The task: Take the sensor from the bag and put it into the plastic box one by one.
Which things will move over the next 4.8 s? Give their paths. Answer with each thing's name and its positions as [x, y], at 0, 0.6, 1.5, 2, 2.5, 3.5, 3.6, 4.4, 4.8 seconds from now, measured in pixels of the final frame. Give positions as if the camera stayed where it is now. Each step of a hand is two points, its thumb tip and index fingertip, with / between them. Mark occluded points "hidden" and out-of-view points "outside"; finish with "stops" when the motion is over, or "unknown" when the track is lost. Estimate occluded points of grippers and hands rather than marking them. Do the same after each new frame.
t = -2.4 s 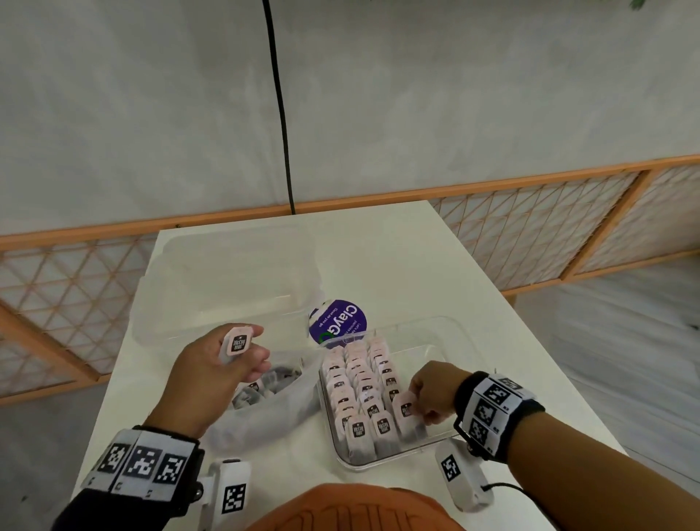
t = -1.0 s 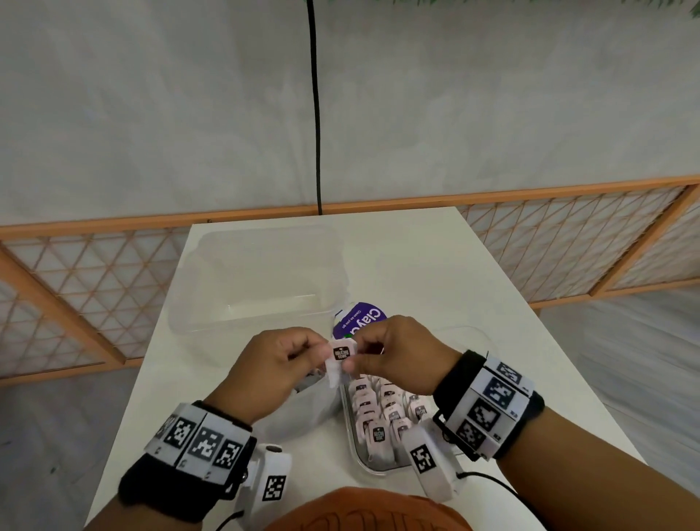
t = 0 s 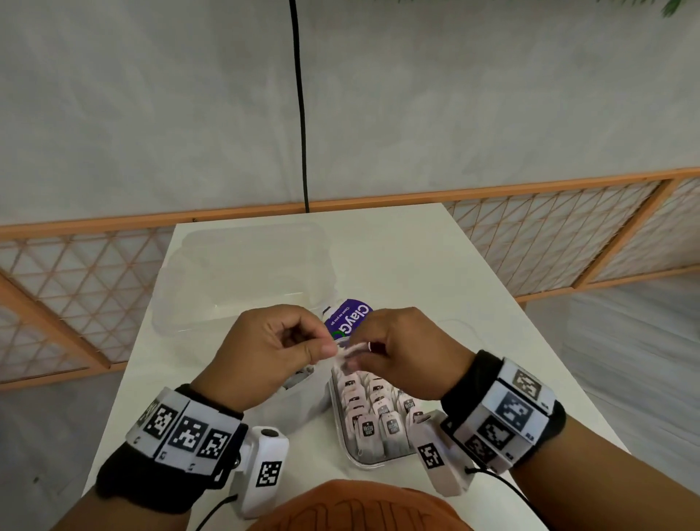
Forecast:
small pink-white sensor packet: [343, 354] [427, 428] [420, 430] [422, 429] [417, 419] [417, 419] [417, 419] hidden hidden
left hand: [339, 350]/[329, 345] [288, 348]/[292, 353] [276, 357]/[280, 362] [270, 360]/[274, 363] [264, 360]/[270, 369] [260, 366]/[267, 376] [258, 372]/[264, 383] [289, 395]/[272, 398] [271, 371]/[268, 378]
right hand: [342, 365]/[350, 360] [428, 434]/[437, 433] [421, 437]/[433, 429] [421, 429]/[428, 391] [424, 384]/[430, 389] [411, 379]/[410, 371] [409, 364]/[409, 356] [343, 380]/[334, 386] [351, 401]/[344, 394]

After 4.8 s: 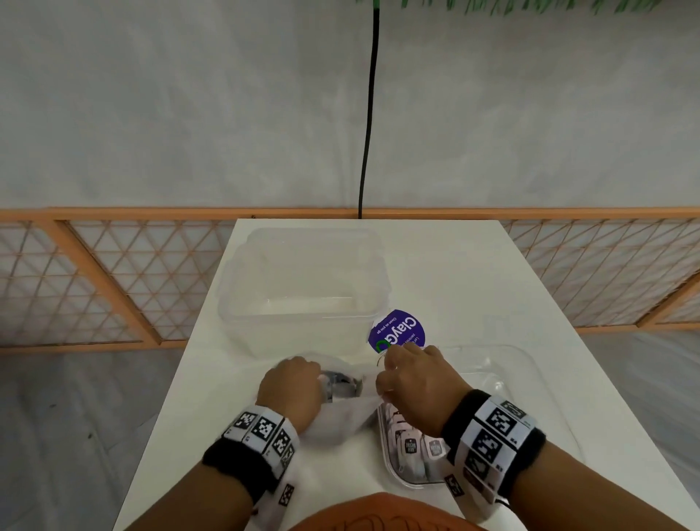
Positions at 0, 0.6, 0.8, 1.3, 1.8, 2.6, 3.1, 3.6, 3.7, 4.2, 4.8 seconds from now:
small pink-white sensor packet: hidden [342, 376] [336, 369] [337, 365] [338, 355] [391, 364] [438, 360] [439, 327] [434, 321] [438, 342] [470, 369]
small pink-white sensor packet: hidden [343, 347] [355, 347] [371, 340] [400, 380] [429, 388] [475, 384] [448, 360] [442, 353] [439, 360] [471, 377]
left hand: [321, 372]/[316, 378] [353, 360]/[340, 350] [339, 367]/[339, 341] [339, 381]/[345, 339] [337, 351]/[330, 360] [377, 341]/[373, 346] [419, 335]/[418, 341] [420, 314]/[428, 323] [418, 311]/[424, 319] [424, 361]/[426, 312] [350, 368]/[355, 346]
right hand: [398, 415]/[392, 407] [340, 353]/[344, 340] [346, 355]/[357, 347] [374, 342]/[369, 323] [391, 357]/[400, 368] [428, 372]/[437, 384] [467, 372]/[482, 374] [436, 342]/[457, 350] [430, 338]/[448, 345] [437, 351]/[435, 354] [475, 384]/[476, 375]

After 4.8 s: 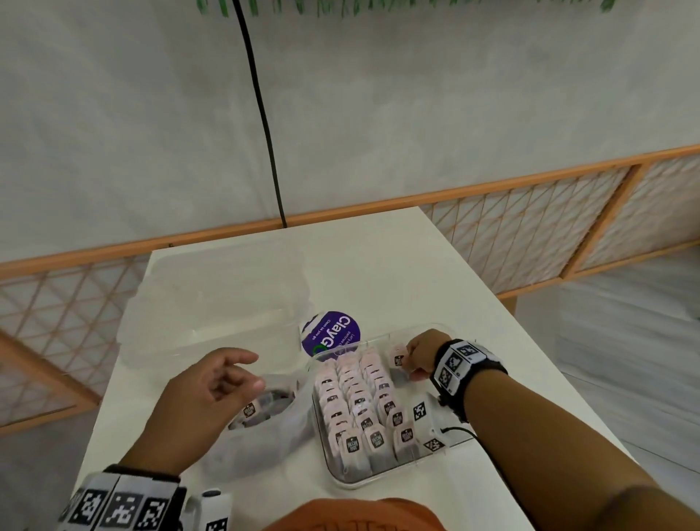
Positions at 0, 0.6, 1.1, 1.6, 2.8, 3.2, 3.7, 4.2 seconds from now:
small pink-white sensor packet: [400, 361] [391, 361] [384, 362] [384, 362] hidden hidden hidden hidden
small pink-white sensor packet: hidden hidden hidden hidden [287, 383] [309, 372] [302, 403] [294, 380]
small pink-white sensor packet: hidden hidden hidden hidden hidden hidden [261, 376] [282, 359]
left hand: [262, 384]/[260, 361] [249, 400]/[253, 394] [270, 432]/[265, 389] [281, 437]/[296, 408] [262, 393]/[270, 400] [289, 427]/[295, 416] [279, 370]/[263, 378] [278, 370]/[298, 310]
right hand: [407, 367]/[405, 358] [392, 357]/[410, 363] [319, 407]/[291, 391] [313, 405]/[308, 410] [295, 366]/[299, 369] [313, 358]/[309, 364] [298, 386]/[301, 383] [287, 356]/[298, 357]

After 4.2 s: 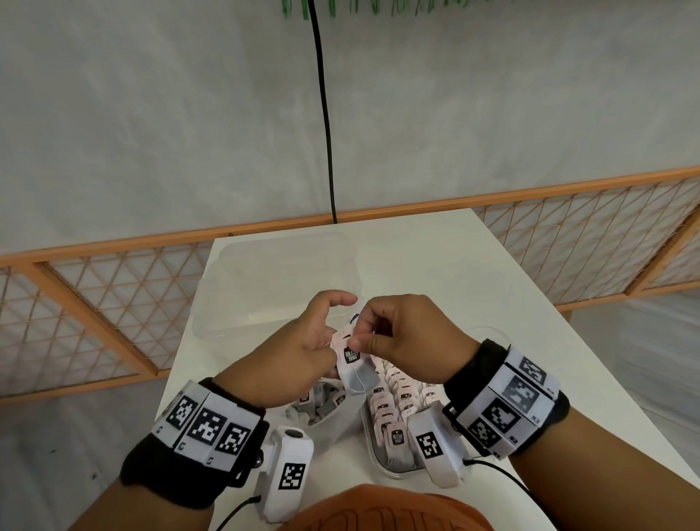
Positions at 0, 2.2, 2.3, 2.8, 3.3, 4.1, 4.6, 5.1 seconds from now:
small pink-white sensor packet: [354, 363] [446, 373] [446, 373] [445, 371] [444, 369] hidden hidden hidden
small pink-white sensor packet: [345, 343] [442, 363] [442, 362] [441, 361] [439, 360] hidden hidden hidden
small pink-white sensor packet: hidden hidden hidden hidden hidden [314, 359] [319, 340] [360, 354]
left hand: [340, 352]/[362, 298] [316, 392]/[319, 371] [313, 395]/[317, 375] [302, 406]/[306, 386] [296, 399]/[297, 389] [311, 360]/[306, 330] [317, 358]/[298, 344] [302, 382]/[314, 361]
right hand: [348, 341]/[358, 342] [454, 372]/[455, 366] [455, 372]/[458, 371] [372, 391]/[352, 373] [367, 388]/[359, 395] [327, 382]/[330, 353] [332, 343]/[338, 335] [371, 342]/[378, 344]

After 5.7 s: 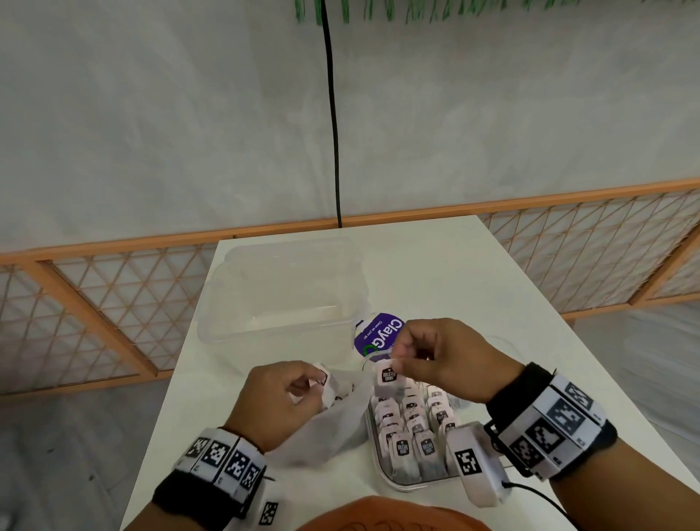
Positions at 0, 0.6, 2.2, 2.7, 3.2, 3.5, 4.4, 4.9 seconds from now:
small pink-white sensor packet: [387, 378] [352, 361] [473, 391] [467, 397] [461, 403] [460, 405] hidden hidden
small pink-white sensor packet: [322, 383] [341, 332] [469, 378] [463, 385] [458, 391] [457, 393] hidden hidden
left hand: [322, 391]/[329, 387] [327, 334]/[326, 329] [344, 371]/[339, 331] [330, 378]/[330, 340] [326, 384]/[321, 340] [326, 381]/[323, 351] [299, 399]/[298, 394] [310, 371]/[310, 374]
right hand: [391, 366]/[400, 367] [362, 350]/[370, 347] [488, 395]/[490, 392] unknown

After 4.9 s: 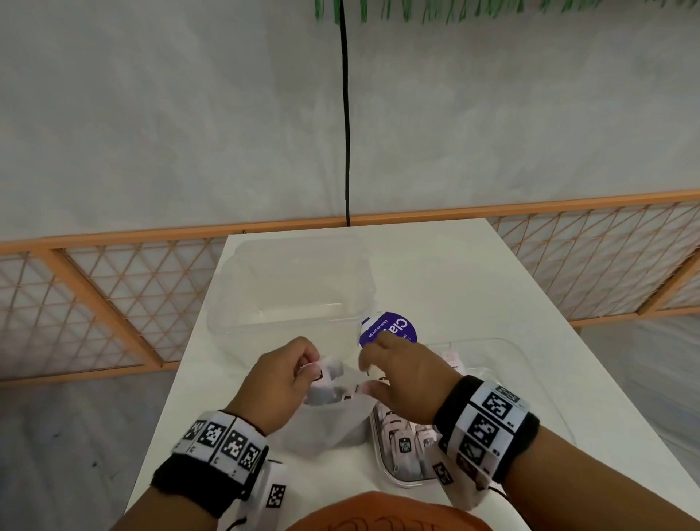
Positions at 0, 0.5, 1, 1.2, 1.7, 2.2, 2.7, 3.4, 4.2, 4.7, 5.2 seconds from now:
small pink-white sensor packet: [318, 380] [321, 344] [335, 334] [337, 342] [344, 320] [360, 323] [393, 328] [472, 404] [467, 405] [469, 404] hidden
small pink-white sensor packet: hidden [349, 331] [352, 316] [354, 321] [371, 333] [369, 346] [404, 345] [476, 417] [471, 419] [475, 422] hidden
left hand: [316, 365]/[316, 367] [308, 329]/[311, 332] [321, 301]/[335, 307] [335, 305]/[339, 317] [339, 308]/[349, 275] [358, 314]/[368, 261] [379, 349]/[379, 269] [350, 375]/[346, 305] [331, 381]/[334, 338] [316, 401]/[319, 383] [327, 409]/[342, 389]
right hand: [360, 384]/[358, 366] [358, 332]/[375, 335] [363, 316]/[372, 315] [362, 325]/[360, 306] [368, 323]/[372, 327] [364, 330]/[380, 332] [399, 332]/[402, 336] [488, 419]/[507, 420] [474, 417]/[486, 414] [460, 369]/[460, 363] [378, 404]/[366, 401]

